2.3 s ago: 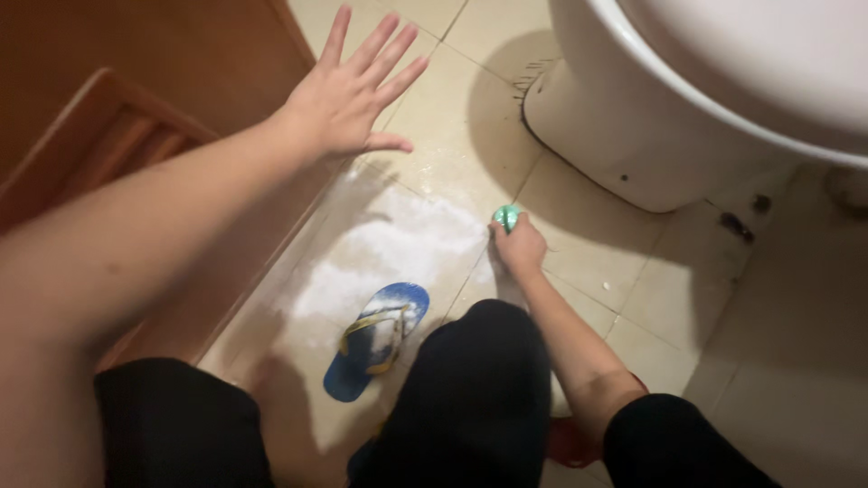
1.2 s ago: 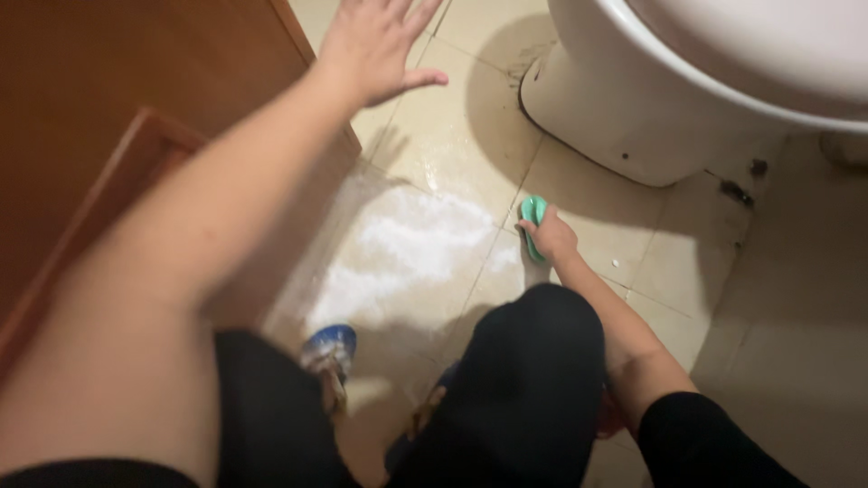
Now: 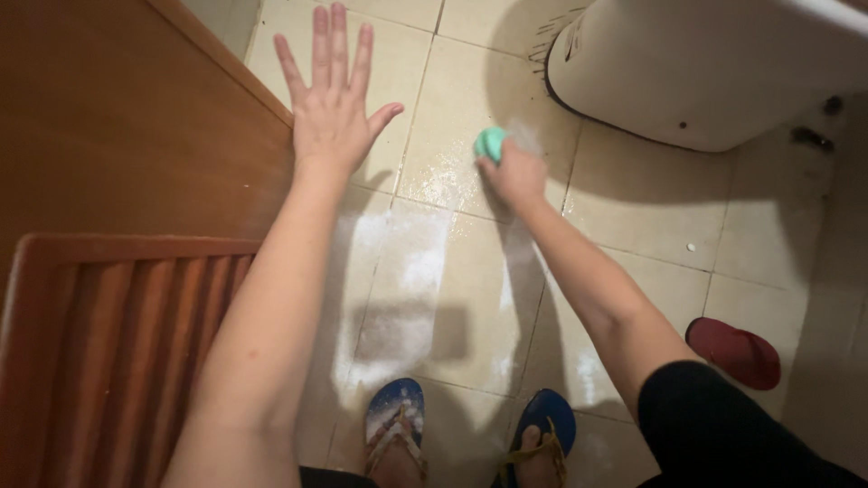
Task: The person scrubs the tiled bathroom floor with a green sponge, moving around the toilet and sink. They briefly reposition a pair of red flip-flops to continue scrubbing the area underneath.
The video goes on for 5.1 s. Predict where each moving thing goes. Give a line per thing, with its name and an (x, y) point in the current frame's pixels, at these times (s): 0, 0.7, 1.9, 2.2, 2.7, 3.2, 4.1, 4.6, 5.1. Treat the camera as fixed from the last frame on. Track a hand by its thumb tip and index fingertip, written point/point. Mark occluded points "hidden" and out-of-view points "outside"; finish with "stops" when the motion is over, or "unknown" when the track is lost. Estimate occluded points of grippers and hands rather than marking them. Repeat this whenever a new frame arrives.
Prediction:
green scrub brush: (492, 148) (438, 235) (549, 300) (645, 245) (684, 250) (702, 247) (508, 223) (651, 216) (734, 262)
left hand: (405, 101)/(367, 19) (376, 79)/(338, 6) (536, 232)/(527, 160) (564, 255)/(560, 183) (579, 271)/(582, 199) (576, 271)/(582, 203) (538, 186)/(534, 131) (543, 204)/(553, 152) (603, 235)/(618, 184)
right hand: (475, 168)/(499, 164) (436, 255)/(455, 244) (536, 319)/(551, 301) (628, 250)/(644, 250) (667, 256)/(684, 262) (680, 246)/(700, 254) (512, 230)/(511, 227) (639, 220)/(646, 229) (718, 256)/(733, 273)

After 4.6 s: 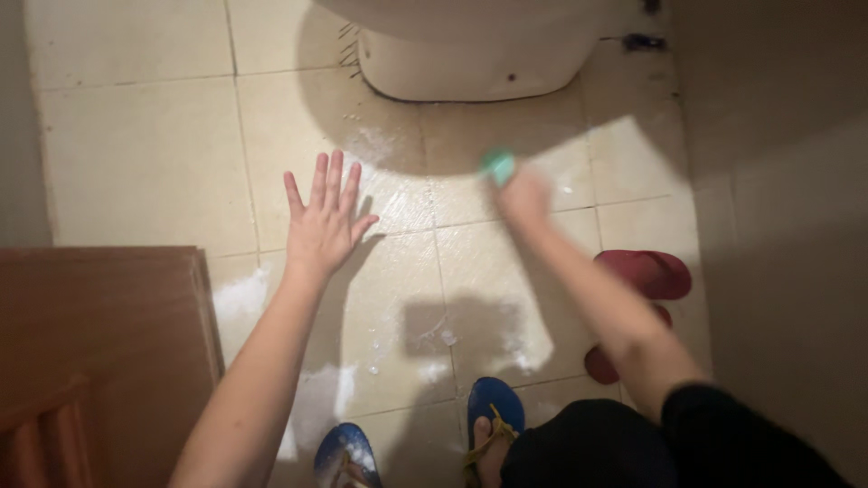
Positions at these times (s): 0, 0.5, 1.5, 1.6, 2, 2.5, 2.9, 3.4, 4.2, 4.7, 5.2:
green scrub brush: (500, 168) (604, 172) (355, 287) (344, 314) (304, 228) (280, 136) (165, 349) (200, 220) (365, 156) (318, 218) (208, 315)
left hand: (376, 216)/(353, 163) (448, 219)/(435, 163) (230, 171)/(196, 115) (213, 182)/(180, 126) (139, 211)/(85, 163) (99, 218)/(26, 175) (75, 252)/(13, 203) (49, 303)/outside (138, 295)/(66, 256) (127, 255)/(56, 207) (49, 285)/outside
right hand: (490, 178)/(505, 182) (586, 174)/(609, 182) (368, 296)/(386, 292) (359, 317)/(381, 311) (313, 251)/(329, 241) (271, 157)/(287, 148) (184, 354)/(193, 349) (196, 237)/(216, 215) (354, 179)/(381, 163) (311, 234)/(334, 216) (232, 334)/(245, 310)

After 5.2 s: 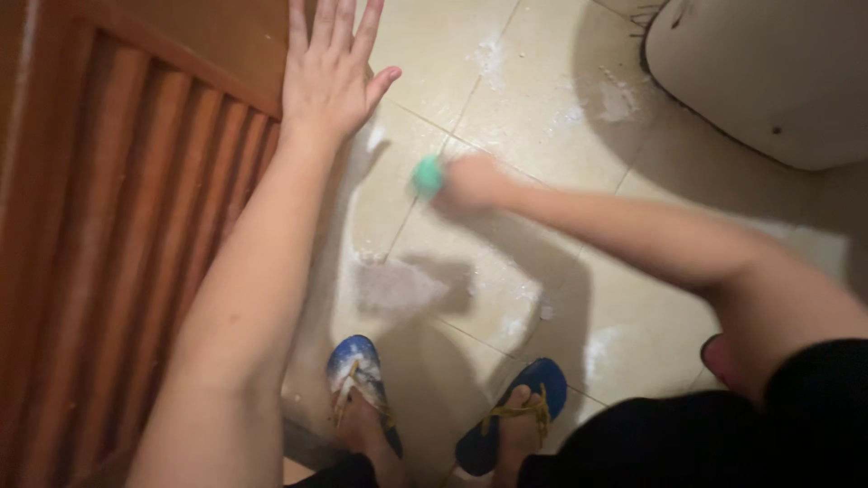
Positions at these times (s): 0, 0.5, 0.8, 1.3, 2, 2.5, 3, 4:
green scrub brush: (431, 176) (361, 228) (422, 139) (484, 128) (527, 78) (611, 101) (608, 138) (514, 260)
left hand: (401, 74)/outside (399, 127)/(384, 63) (395, 133)/(384, 76) (381, 196)/(370, 152) (390, 202)/(376, 162) (416, 188)/(403, 144) (498, 205)/(503, 157) (552, 223)/(557, 175)
right hand: (440, 206)/(458, 192) (372, 250)/(373, 246) (419, 167)/(437, 153) (475, 146)/(495, 136) (508, 104)/(530, 98) (593, 124)/(612, 122) (597, 164)/(610, 153) (536, 283)/(545, 284)

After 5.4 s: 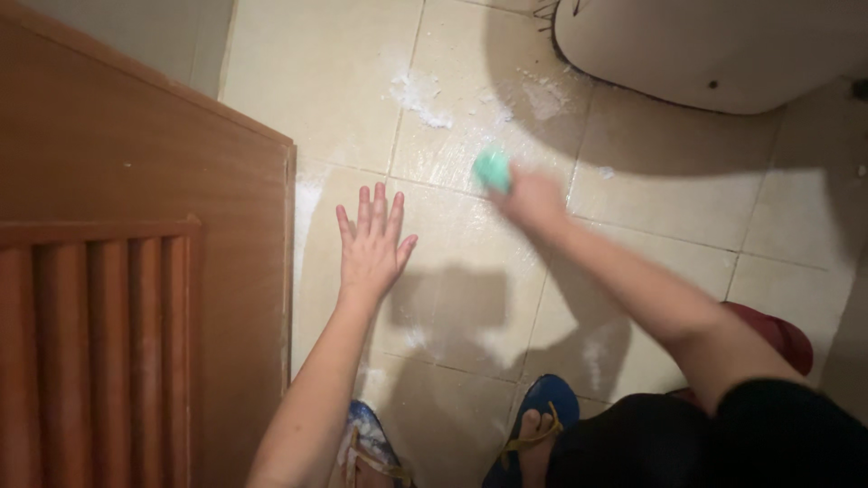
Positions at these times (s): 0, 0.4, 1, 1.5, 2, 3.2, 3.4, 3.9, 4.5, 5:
green scrub brush: (494, 172) (469, 343) (491, 295) (615, 103) (723, 158) (441, 176) (389, 336) (382, 295) (395, 221) (352, 149)
left hand: (416, 237)/(397, 192) (422, 225)/(406, 179) (437, 227)/(419, 184) (435, 231)/(417, 187) (406, 226)/(386, 181) (378, 253)/(362, 213) (364, 261)/(350, 218) (351, 264)/(337, 220) (348, 275)/(333, 234) (338, 284)/(319, 242)
right hand: (491, 194)/(512, 180) (475, 355)/(478, 343) (490, 304)/(501, 296) (586, 111)/(611, 120) (697, 155)/(723, 156) (442, 196)/(457, 184) (408, 335)/(408, 315) (416, 297)/(421, 291) (402, 242)/(418, 230) (353, 181)/(367, 167)

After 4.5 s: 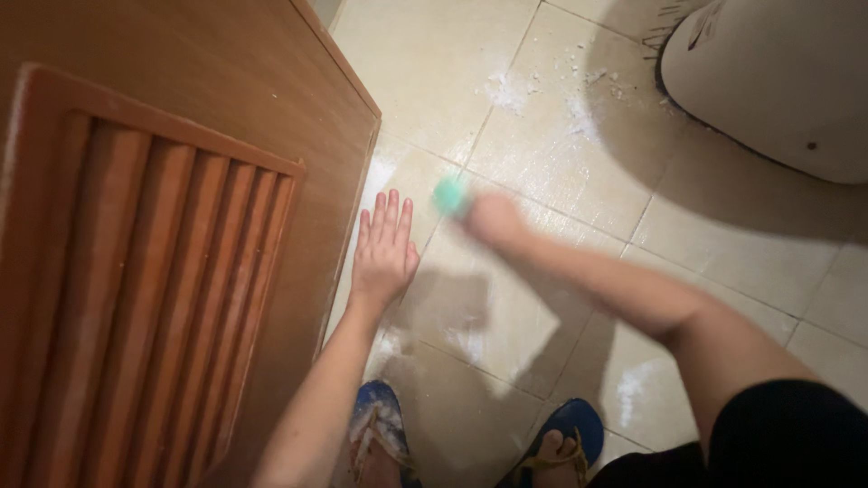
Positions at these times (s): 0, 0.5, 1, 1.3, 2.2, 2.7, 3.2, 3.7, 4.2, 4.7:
green scrub brush: (453, 198) (424, 120) (524, 220) (527, 234) (668, 266) (576, 225) (764, 141) outside outside (757, 232)
left hand: (409, 241)/(404, 197) (399, 248)/(389, 203) (445, 224)/(438, 178) (487, 212)/(484, 163) (592, 178)/(597, 128) (622, 181)/(661, 132) (651, 169)/(686, 123) (693, 175)/(742, 134) (770, 204)/(820, 163) (743, 195)/(774, 148)
right hand: (458, 220)/(474, 211) (419, 152)/(434, 141) (539, 241)/(548, 235) (532, 250)/(551, 238) (655, 275)/(673, 268) (578, 239)/(590, 225) (714, 158)/(719, 175) outside (852, 278)/outside (764, 250)/(765, 251)

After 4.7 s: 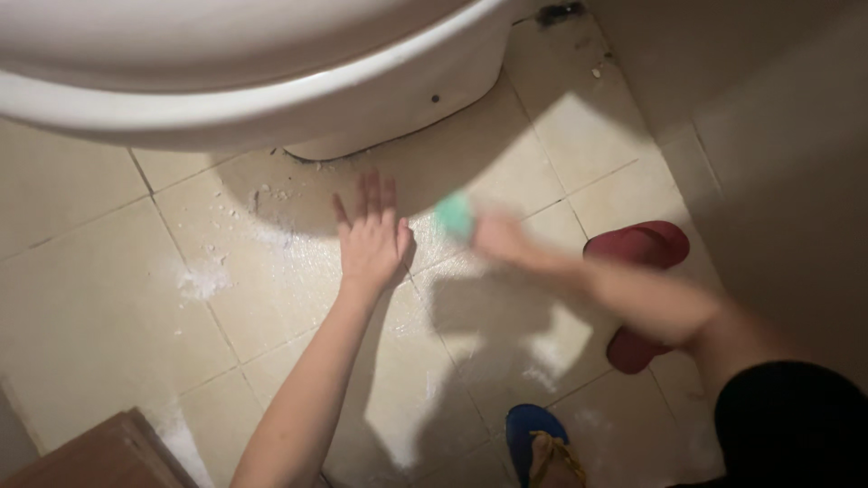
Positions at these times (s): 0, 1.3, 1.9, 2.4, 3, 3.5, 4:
green scrub brush: (456, 218) (475, 148) (538, 250) (580, 342) (761, 472) (766, 461) (694, 347)
pair of red flip-flops: (637, 285) (637, 285) (637, 285) (637, 285) (637, 285) (626, 317) (526, 213)
left hand: (406, 222)/(389, 178) (398, 240)/(383, 197) (463, 247)/(457, 205) (584, 275)/(595, 231) (729, 367)/(741, 303) (676, 331)/(678, 325) (555, 229)/(557, 219)
right hand: (468, 229)/(476, 222) (477, 185)/(488, 182) (548, 259)/(563, 244) (577, 354)/(587, 330) (745, 455)/(743, 461) (763, 442)/(766, 454) (673, 358)/(685, 360)

